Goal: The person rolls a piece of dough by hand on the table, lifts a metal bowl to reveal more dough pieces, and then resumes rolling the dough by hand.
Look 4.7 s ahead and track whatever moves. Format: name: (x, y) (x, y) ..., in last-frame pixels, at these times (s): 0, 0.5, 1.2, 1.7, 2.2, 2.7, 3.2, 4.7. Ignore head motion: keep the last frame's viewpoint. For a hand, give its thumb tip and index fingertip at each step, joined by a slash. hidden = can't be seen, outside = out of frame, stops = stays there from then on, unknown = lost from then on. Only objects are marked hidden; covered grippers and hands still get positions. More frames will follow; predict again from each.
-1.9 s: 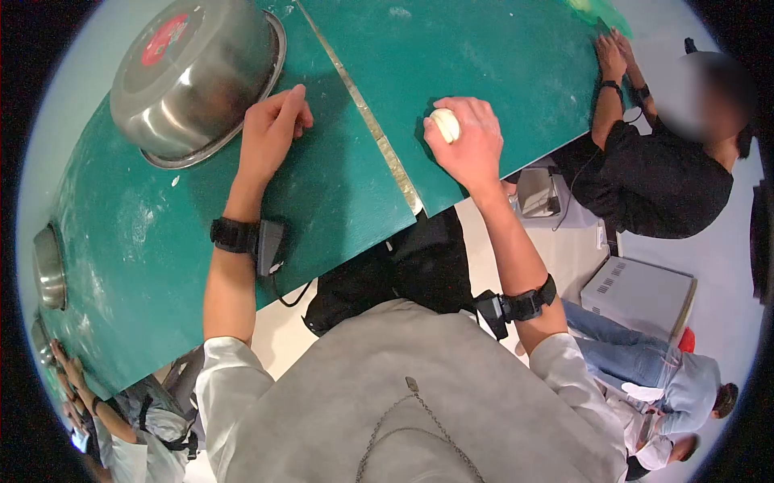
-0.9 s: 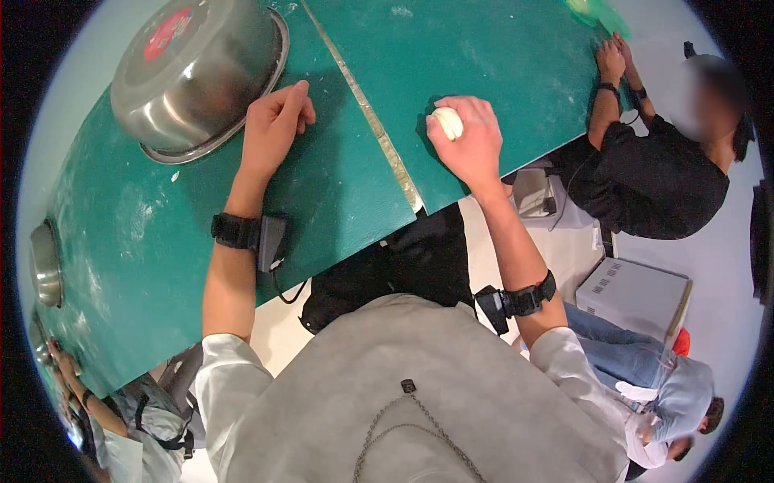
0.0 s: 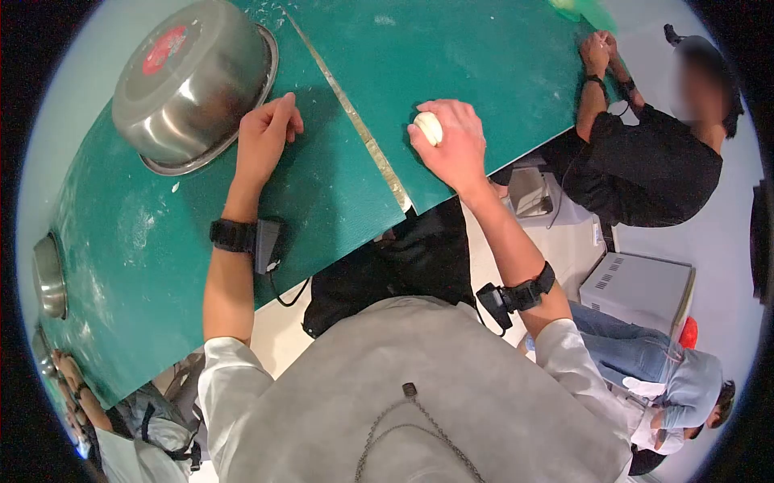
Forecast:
left hand: (291, 95)/(296, 127) (293, 95)/(298, 126) (291, 94)/(297, 126) (289, 96)/(294, 126) (278, 96)/(288, 123) stops

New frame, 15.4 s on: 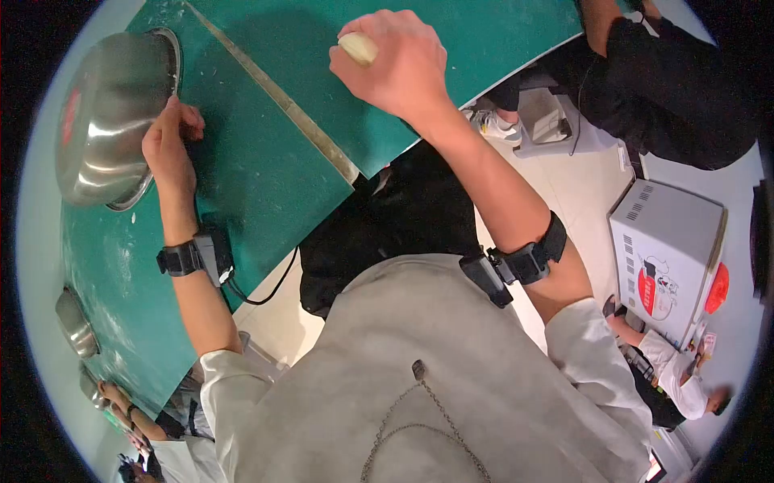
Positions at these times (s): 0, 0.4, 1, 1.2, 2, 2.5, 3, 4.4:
piece of white dough: (360, 48) (360, 47) (360, 47) (362, 48) (382, 61) (398, 34) (419, 30) (406, 31)
right hand: (336, 55)/(351, 43) (338, 50)/(352, 38) (335, 52)/(344, 37) (336, 54)/(351, 43) (357, 76)/(361, 41) (388, 19)/outside (396, 3)/outside (392, 6)/(399, 11)

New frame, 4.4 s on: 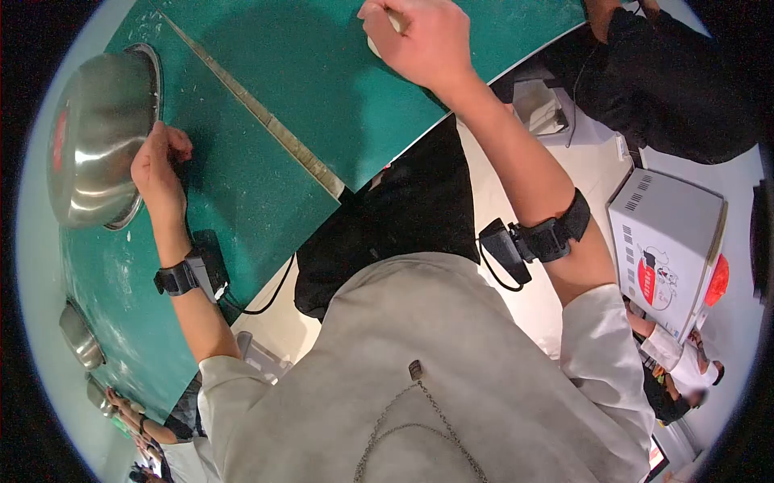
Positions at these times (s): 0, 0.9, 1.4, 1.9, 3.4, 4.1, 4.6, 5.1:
piece of white dough: (386, 35) (386, 34) (384, 34) (385, 34) (386, 34) (386, 34) (391, 31) (392, 58)
right hand: (370, 9)/(377, 13) (371, 7)/(383, 13) (370, 4)/(380, 9) (373, 1)/(382, 8) outside/(383, 7) (374, 0)/(381, 5) (372, 3)/(376, 2) (392, 74)/(392, 46)

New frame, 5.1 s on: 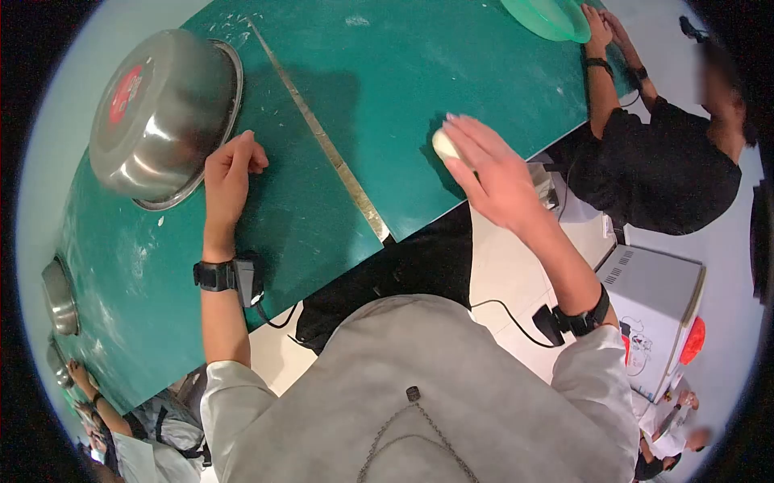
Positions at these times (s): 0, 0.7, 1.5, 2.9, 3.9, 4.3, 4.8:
piece of white dough: (449, 146) (424, 114) (415, 140) (427, 140) (426, 125) (465, 163) (414, 136)
right hand: (448, 160)/(449, 136) (400, 38)/(421, 16) (403, 145)/(411, 92) (382, 86)/(395, 90) (419, 69)/(417, 74) (488, 153)/(480, 136) (405, 94)/(411, 82)

